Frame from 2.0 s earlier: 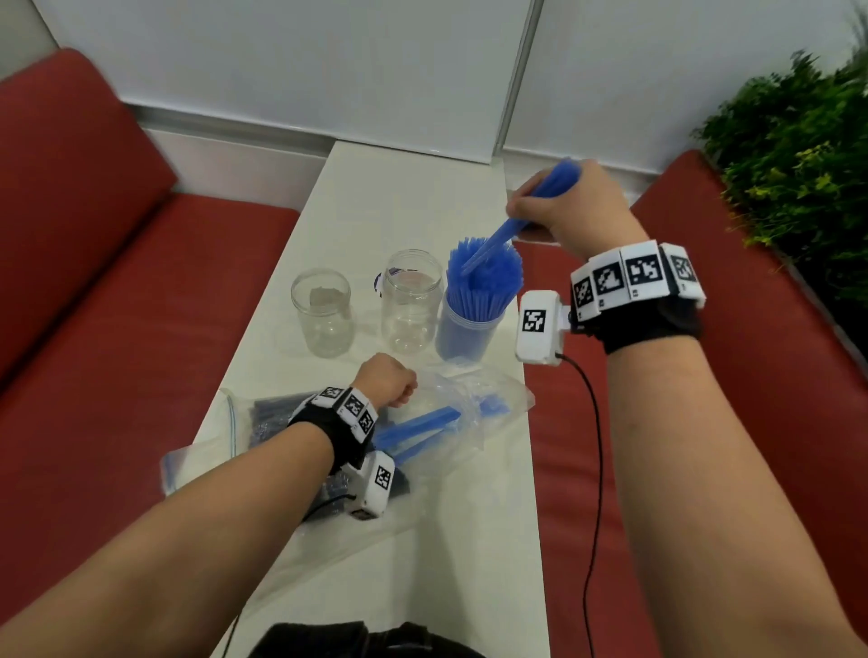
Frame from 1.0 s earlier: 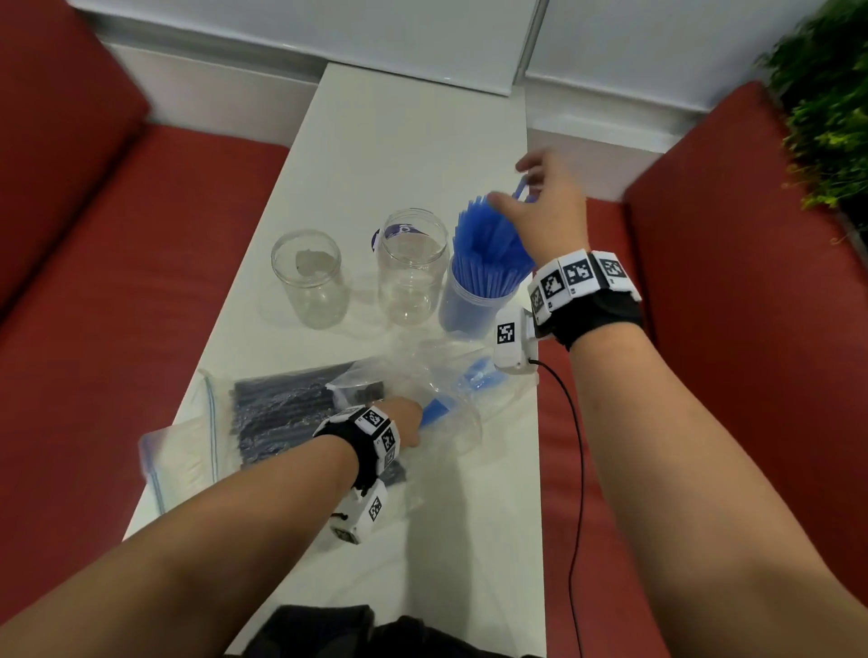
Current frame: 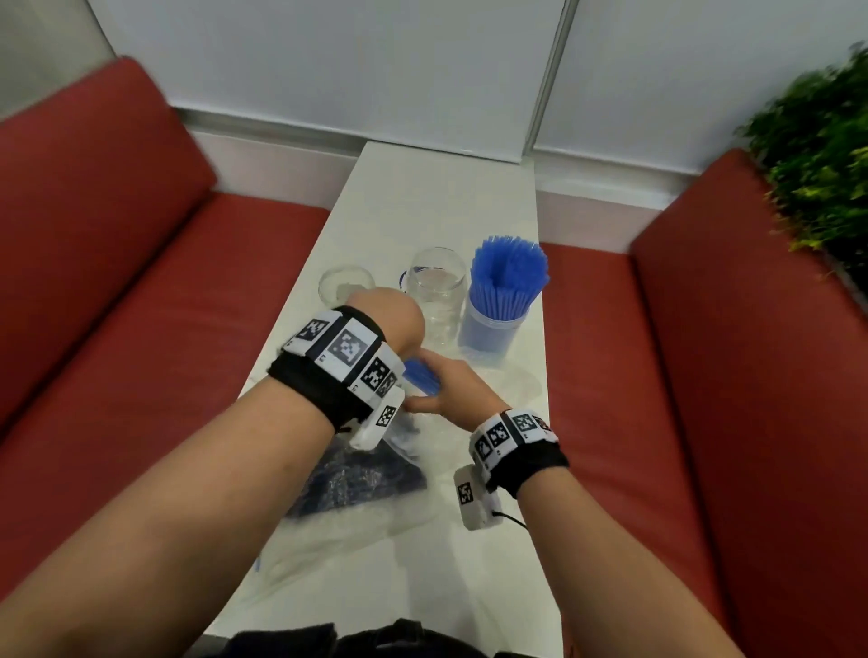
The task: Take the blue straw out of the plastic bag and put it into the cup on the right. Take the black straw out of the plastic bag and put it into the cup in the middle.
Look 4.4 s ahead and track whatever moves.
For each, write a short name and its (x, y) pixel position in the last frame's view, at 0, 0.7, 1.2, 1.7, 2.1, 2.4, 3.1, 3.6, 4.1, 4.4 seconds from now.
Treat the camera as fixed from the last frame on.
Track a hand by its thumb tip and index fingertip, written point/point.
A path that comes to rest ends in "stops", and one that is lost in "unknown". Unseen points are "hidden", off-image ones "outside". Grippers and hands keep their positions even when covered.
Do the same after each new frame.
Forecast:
bunch of blue straws: (422, 376) (501, 270) (520, 237) (497, 311) (554, 217) (560, 240) hidden hidden hidden hidden
clear plastic bag: (423, 423) (423, 423) (423, 423) (423, 423) (423, 423) (423, 423) (423, 423) (423, 423) (448, 402) (445, 414)
left hand: (392, 349)/(385, 342) (440, 129)/(464, 163) (488, 304)/(504, 317) (453, 349)/(452, 360) (474, 260)/(484, 265) (491, 278)/(495, 281) (489, 278)/(494, 290) (463, 268)/(476, 265) (408, 413)/(386, 379) (380, 386)/(383, 378)
right hand: (397, 401)/(397, 360) (444, 287)/(479, 309) (458, 234)/(492, 262) (497, 305)/(495, 304) (555, 206)/(555, 205) (559, 231)/(559, 230) (490, 210)/(502, 191) (483, 260)/(504, 238) (463, 343)/(485, 342) (482, 441)/(488, 433)

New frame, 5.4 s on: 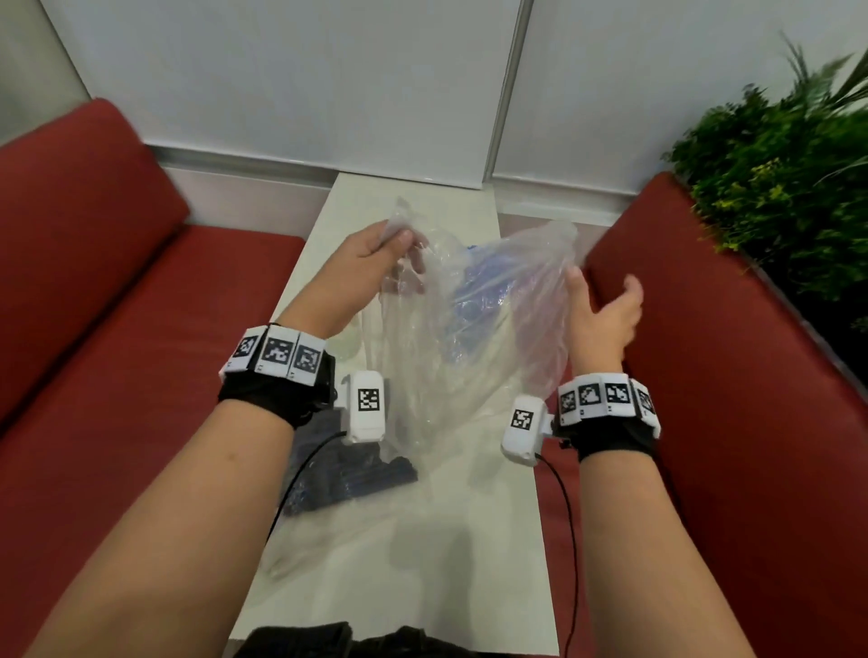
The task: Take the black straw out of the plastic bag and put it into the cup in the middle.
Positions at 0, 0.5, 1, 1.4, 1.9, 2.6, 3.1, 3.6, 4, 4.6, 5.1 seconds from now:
clear plastic bag: (468, 326) (456, 323) (468, 307) (481, 304) (457, 317) (410, 305) (438, 364) (444, 358) (410, 373) (452, 378) (486, 451)
left hand: (409, 235)/(423, 249) (318, 202)/(327, 233) (361, 253)/(388, 300) (410, 294)/(416, 330) (339, 231)/(361, 231) (304, 164)/(362, 191) (386, 328)/(399, 302) (335, 317)/(358, 321) (376, 309)/(386, 328) (398, 315)/(400, 322) (463, 449)/(458, 454)
right hand: (571, 271)/(615, 280) (602, 289)/(599, 327) (558, 331)/(547, 336) (534, 339)/(528, 331) (567, 351)/(550, 378) (481, 355)/(476, 348) (507, 361)/(502, 331) (569, 365)/(555, 351) (471, 347)/(477, 265) (497, 353)/(490, 359) (540, 456)/(565, 439)

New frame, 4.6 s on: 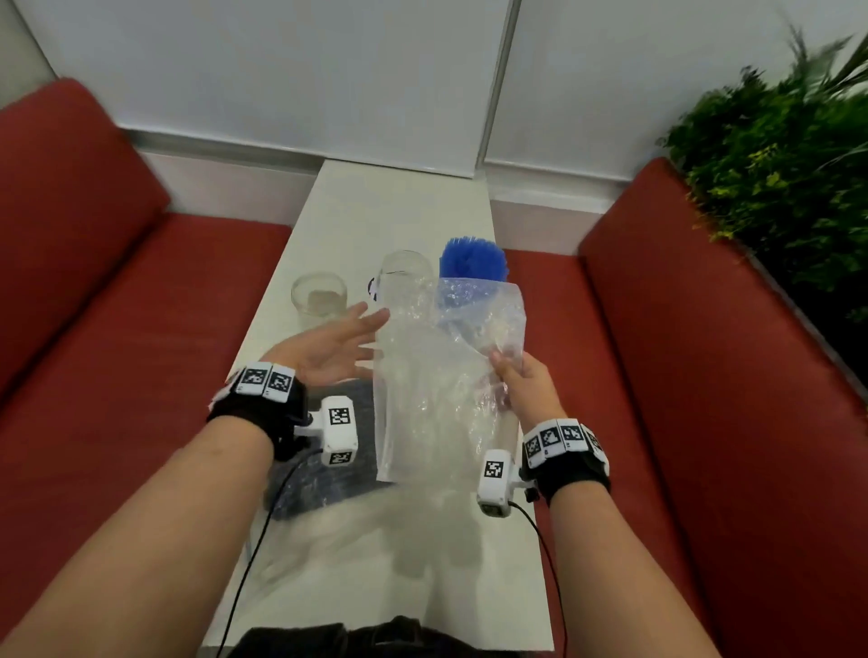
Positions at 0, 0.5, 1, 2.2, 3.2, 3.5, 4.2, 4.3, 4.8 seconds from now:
clear plastic bag: (445, 380) (483, 446) (471, 473) (435, 551) stops
zip bag of black straws: (325, 464) (325, 464) (325, 464) (315, 432) (200, 356) (213, 361) (280, 391) (287, 393) (292, 395)
left hand: (387, 314)/(389, 319) (456, 447)/(451, 452) (448, 480)/(483, 441) (256, 436)/(225, 438) (337, 330)/(343, 333) (353, 324)/(362, 334) (379, 351)/(380, 357) (384, 348)/(383, 357) (377, 333)/(386, 351)
right hand: (491, 350)/(484, 356) (535, 452)/(559, 434) (448, 515)/(485, 467) (394, 448)/(391, 424) (345, 333)/(347, 326) (350, 332)/(350, 339) (382, 326)/(385, 344) (387, 334)/(386, 344) (378, 346)/(382, 351)

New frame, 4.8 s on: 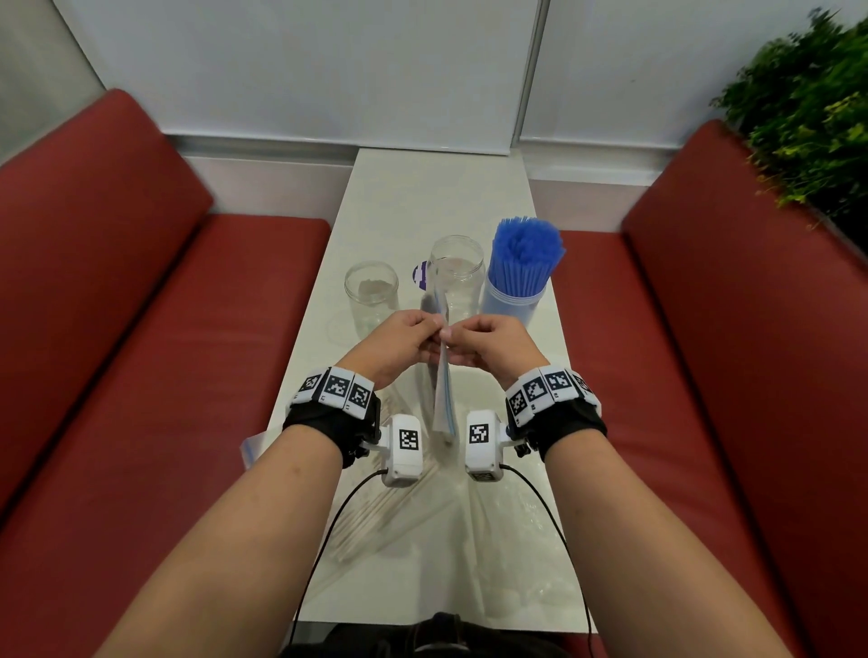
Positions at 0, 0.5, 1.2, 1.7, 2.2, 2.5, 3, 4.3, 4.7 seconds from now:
zip bag of black straws: (439, 374) (441, 377) (443, 388) (441, 390) (446, 387) (441, 398) (441, 392) (420, 384) (424, 372)
left hand: (441, 319)/(452, 336) (456, 321)/(454, 334) (451, 342)/(456, 345) (443, 336)/(445, 342) (397, 349)/(404, 340) (404, 345)/(405, 354) (406, 332)/(402, 335) (422, 424)/(440, 412) (398, 405)/(414, 373)
right hand: (444, 332)/(447, 336) (457, 319)/(453, 332) (461, 332)/(456, 340) (453, 339)/(454, 348) (498, 348)/(500, 348) (526, 365)/(529, 370) (481, 355)/(471, 361) (469, 392)/(447, 340) (439, 401)/(447, 340)

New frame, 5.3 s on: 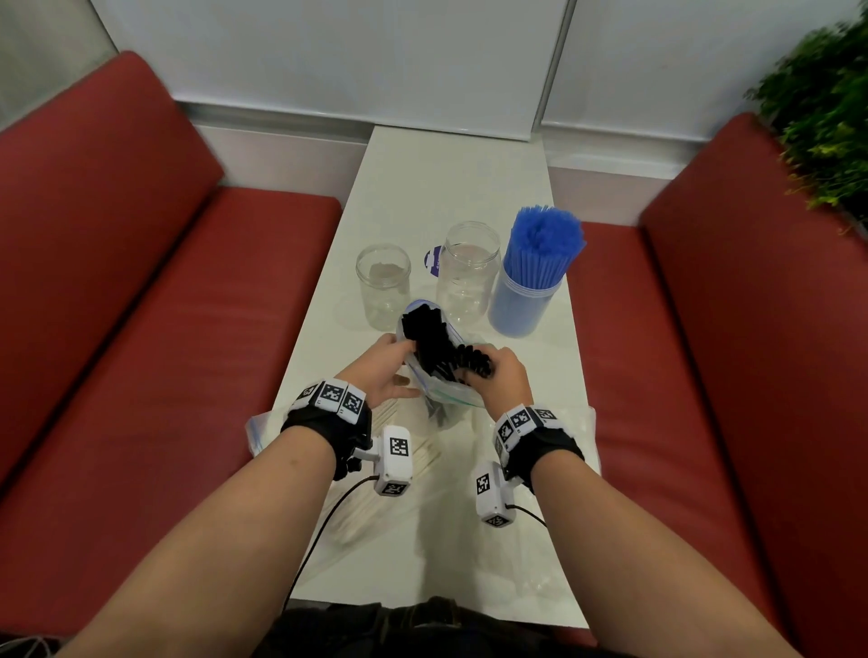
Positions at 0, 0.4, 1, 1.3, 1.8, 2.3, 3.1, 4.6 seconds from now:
zip bag of black straws: (438, 361) (443, 348) (435, 335) (439, 341) (444, 331) (443, 328) (440, 335) (450, 328)
bunch of black straws: (473, 361) (480, 352) (468, 315) (471, 333) (495, 159) (477, 236) (469, 249) (469, 249)
left hand: (422, 349)/(419, 348) (419, 341)/(433, 341) (414, 326)/(430, 325) (415, 327)/(430, 325) (407, 319)/(416, 323) (413, 311)/(426, 315) (416, 306)/(423, 316) (407, 300)/(421, 309)
right hand: (458, 374)/(461, 353) (460, 349)/(465, 338) (451, 305)/(457, 299) (454, 330)/(460, 319) (488, 129)/(497, 122) (469, 217)/(477, 208) (461, 310)/(446, 297) (494, 111)/(497, 112)

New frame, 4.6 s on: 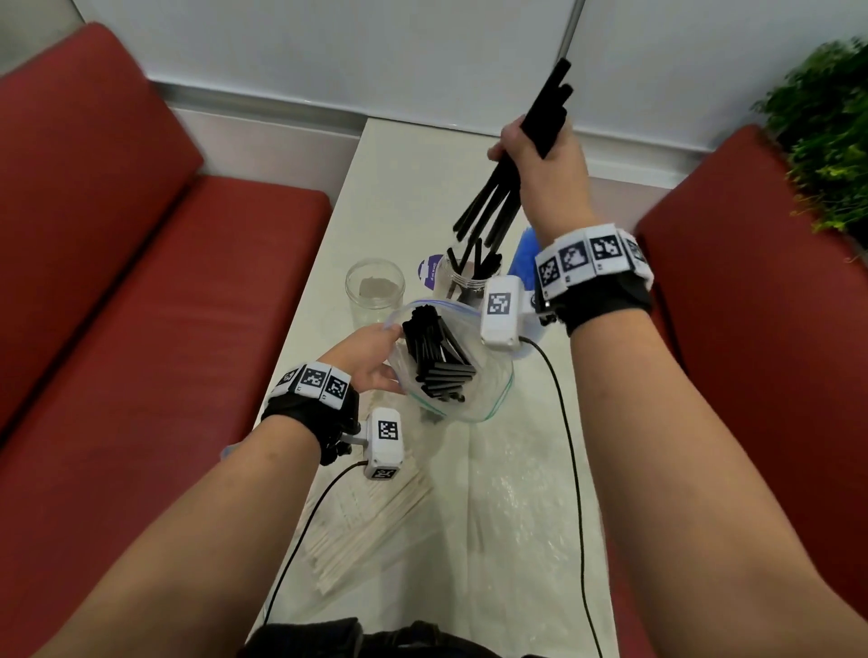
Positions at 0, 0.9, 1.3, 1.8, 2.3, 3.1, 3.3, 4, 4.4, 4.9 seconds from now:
zip bag of black straws: (448, 361) (450, 359) (452, 367) (452, 382) (450, 384) (442, 382) (440, 379) (450, 366) (445, 356) (447, 355)
bunch of black straws: (518, 163) (456, 271) hidden hidden hidden hidden hidden hidden hidden hidden
bunch of black straws: hidden hidden hidden hidden (462, 373) (472, 362) (470, 363) (538, 161) (494, 224) (468, 269)
left hand: (402, 330)/(416, 339) (408, 321)/(424, 331) (415, 328)/(424, 340) (417, 348)/(433, 357) (410, 349)/(427, 357) (412, 342)/(424, 352) (409, 340)/(421, 349) (406, 330)/(420, 339) (400, 317)/(417, 330) (406, 315)/(422, 327)
right hand: (510, 133)/(513, 134) (464, 252)/(459, 232) (484, 272)/(458, 269) (446, 405)/(449, 368) (452, 378)/(453, 362) (456, 355)/(459, 342) (458, 358)/(458, 349) (525, 153)/(528, 144) (485, 212)/(488, 205) (476, 207)/(475, 199)

